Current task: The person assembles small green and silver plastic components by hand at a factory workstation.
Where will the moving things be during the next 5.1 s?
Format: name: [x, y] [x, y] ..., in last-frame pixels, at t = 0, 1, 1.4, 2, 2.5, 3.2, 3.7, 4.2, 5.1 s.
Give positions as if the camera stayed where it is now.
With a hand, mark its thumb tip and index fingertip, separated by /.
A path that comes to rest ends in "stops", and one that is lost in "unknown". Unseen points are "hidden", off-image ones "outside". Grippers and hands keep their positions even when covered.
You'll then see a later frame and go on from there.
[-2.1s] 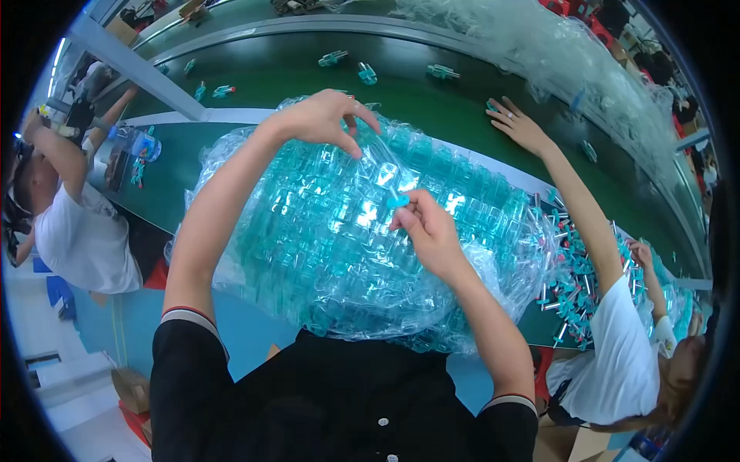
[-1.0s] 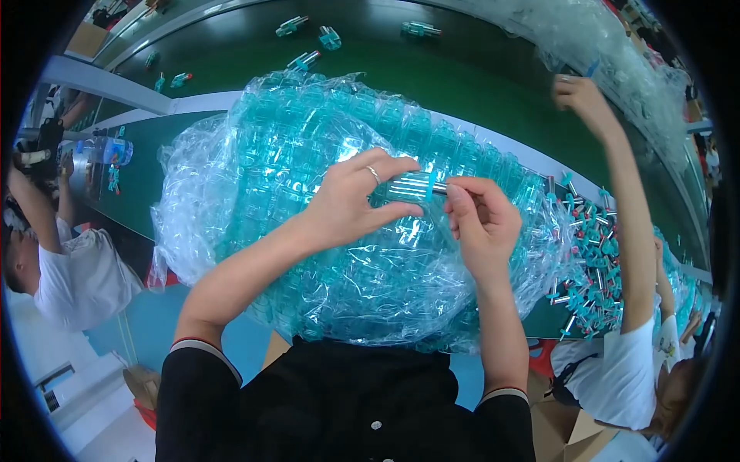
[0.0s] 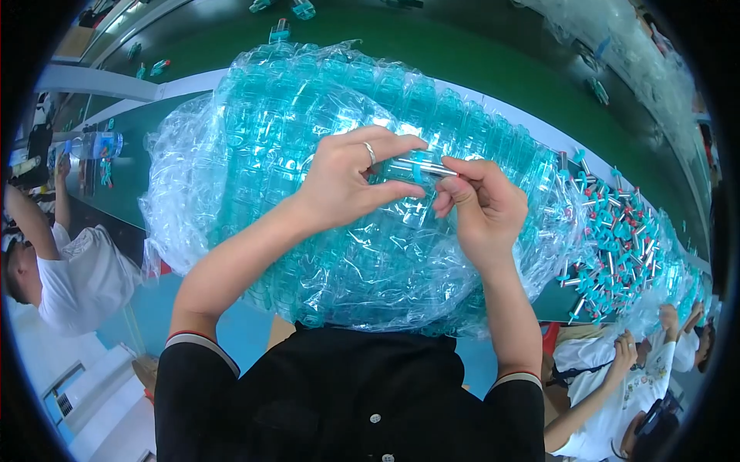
clear green plastic housing: [407, 169] [485, 141] outside stops
silver pin with teal collar: [425, 169] [502, 142] outside stops
clear green plastic housing: hidden hidden hidden [278, 101] [183, 89] [309, 127] [378, 152] [392, 181] [386, 196]
silver pin with teal collar: hidden hidden hidden hidden hidden [583, 154] [438, 154] [420, 182] [406, 197]
left hand: [414, 194]/[423, 147] [303, 123]/[293, 91] [299, 136]/[288, 97] [277, 145]/[284, 96] [171, 97]/[186, 43] [306, 81]/[324, 72] [395, 200]/[408, 132] [401, 206]/[416, 164] [409, 217]/[423, 178]
right hand: [448, 177]/[443, 167] [517, 144]/[516, 125] [417, 207]/[436, 165] [418, 208]/[430, 172] [422, 207]/[428, 176] [585, 161]/[590, 154] [458, 170]/[459, 155] [439, 188]/[438, 177] [425, 201]/[426, 190]

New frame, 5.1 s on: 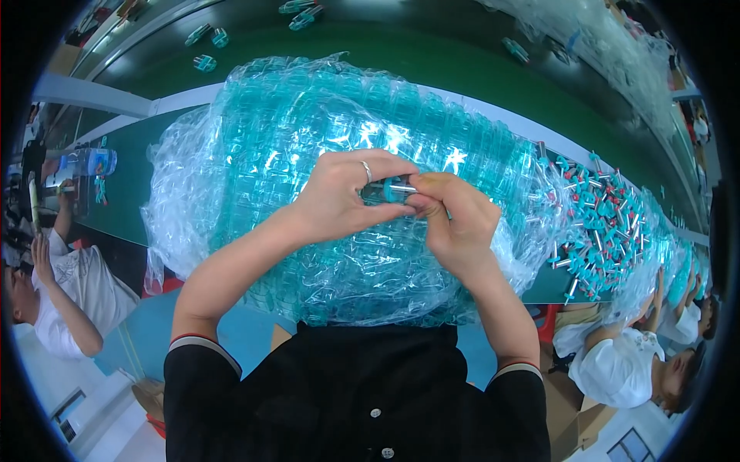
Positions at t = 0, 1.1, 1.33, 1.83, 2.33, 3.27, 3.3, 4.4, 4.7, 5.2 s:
clear green plastic housing: [382, 191] [377, 191] [377, 193] [379, 194] [373, 192] [369, 191] [369, 189] [460, 143] [517, 75] [517, 75]
silver pin with teal collar: [400, 189] [398, 191] [396, 193] [396, 192] [393, 193] [390, 195] [391, 194] [480, 141] [522, 84] [522, 84]
clear green plastic housing: hidden hidden hidden hidden hidden hidden hidden hidden [277, 92] [219, 47]
left hand: [404, 209]/[414, 172] [404, 218]/[414, 179] [405, 218]/[416, 180] [404, 213]/[419, 180] [398, 217]/[412, 179] [395, 224]/[415, 186] [395, 223]/[415, 184] [312, 122]/[309, 61] [285, 105]/[296, 85] [202, 69]/[211, 41]
right hand: [418, 193]/[418, 182] [414, 197]/[417, 190] [415, 200]/[417, 191] [414, 203]/[417, 189] [416, 199]/[406, 192] [411, 203]/[406, 198] [410, 204]/[406, 196] [494, 149]/[496, 137] [439, 165]/[455, 127] [511, 139]/[513, 124]

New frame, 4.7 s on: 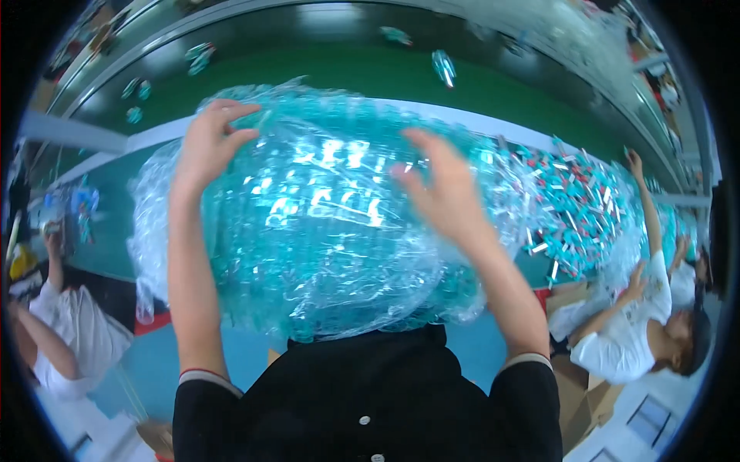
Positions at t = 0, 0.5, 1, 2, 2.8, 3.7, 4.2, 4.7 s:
clear green plastic housing: [245, 120] [185, 82] [307, 139] [378, 179] [362, 194] [356, 199] stops
silver pin with teal collar: hidden hidden [483, 108] [407, 178] [383, 192] [373, 197] stops
left hand: [253, 132]/[261, 111] [174, 102]/[181, 75] [320, 153]/[316, 118] [371, 204]/[374, 158] [371, 212]/[380, 171] [371, 219]/[377, 180] stops
right hand: [402, 171]/[413, 134] [469, 137]/[469, 123] [494, 112]/[494, 102] [406, 186]/[402, 175] [395, 193]/[392, 183] [391, 201]/[388, 193] [390, 203]/[384, 195] [384, 210]/[381, 197]

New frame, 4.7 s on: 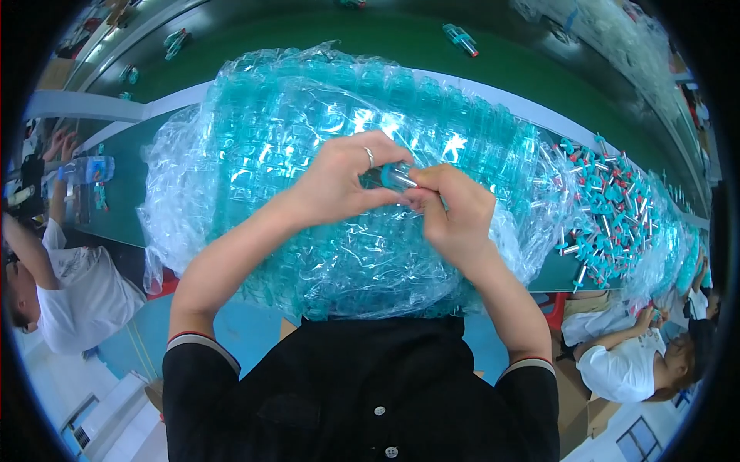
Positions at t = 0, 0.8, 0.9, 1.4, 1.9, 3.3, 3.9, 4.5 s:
clear green plastic housing: [380, 177] [467, 37] stops
silver pin with teal collar: [400, 178] [463, 45] stops
clear green plastic housing: hidden hidden hidden [301, 184] [402, 163] [404, 181] [401, 195] [400, 198]
silver pin with teal collar: hidden hidden hidden hidden [568, 147] [447, 187] [430, 198] [429, 201]
left hand: [405, 199]/[410, 161] [299, 207]/[302, 164] [293, 211]/[296, 175] [298, 185]/[296, 131] [403, 183]/[412, 142] [417, 206]/[425, 160] [419, 220]/[429, 173] [418, 220]/[430, 174]
right hand: [415, 190]/[414, 176] [392, 167]/[396, 122] [368, 186]/[364, 144] [509, 105]/[498, 82] [569, 149]/[567, 141] [467, 198]/[472, 186] [455, 204]/[460, 199] [452, 209]/[456, 200]

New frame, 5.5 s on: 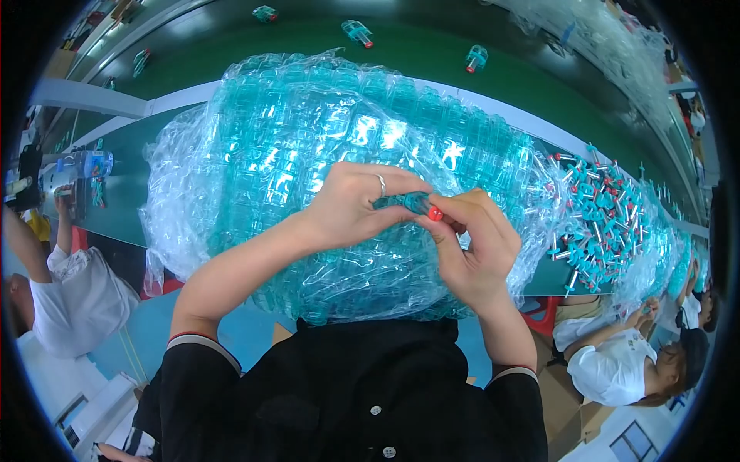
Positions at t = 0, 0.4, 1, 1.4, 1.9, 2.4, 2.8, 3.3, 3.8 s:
clear green plastic housing: [405, 202] [417, 198] [536, 98] stops
silver pin with teal collar: [429, 209] [438, 196] [527, 93] stops
clear green plastic housing: hidden hidden hidden [256, 217] [209, 167] [400, 152] [411, 158] [426, 164] [425, 178]
silver pin with teal collar: hidden hidden hidden hidden hidden [567, 159] [586, 157] [461, 174] [445, 181]
left hand: [398, 208]/[427, 189] [412, 213]/[431, 165] [290, 202]/[300, 171] [260, 228]/[267, 202] [179, 155]/[206, 135] [418, 178]/[420, 142] [425, 184]/[429, 144] [424, 185]/[438, 143] [429, 201]/[443, 162]
right hand: [424, 216]/[435, 201] [452, 194]/[459, 180] [371, 195]/[364, 152] [362, 194]/[354, 153] [470, 119]/[469, 91] [574, 163]/[579, 165] [579, 157]/[590, 154] [467, 188]/[465, 170] [453, 189]/[451, 177]

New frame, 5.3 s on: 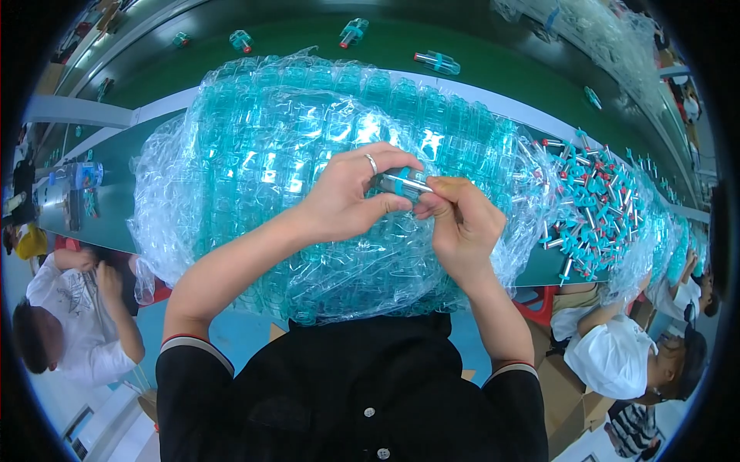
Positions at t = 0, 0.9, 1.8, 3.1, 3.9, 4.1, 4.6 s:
clear green plastic housing: [395, 184] [392, 182] [395, 190] [531, 65] stops
silver pin with teal collar: [414, 185] [411, 186] [417, 195] [531, 72] stops
left hand: [404, 205]/[417, 170] [397, 210]/[419, 169] [398, 201]/[426, 176] [224, 192]/[221, 156] [208, 200]/[210, 164] [196, 212]/[200, 171] [176, 190]/[177, 163]
right hand: [431, 192]/[429, 185] [432, 196]/[426, 187] [406, 206]/[422, 191] [367, 184]/[373, 143] [363, 185]/[372, 145] stops

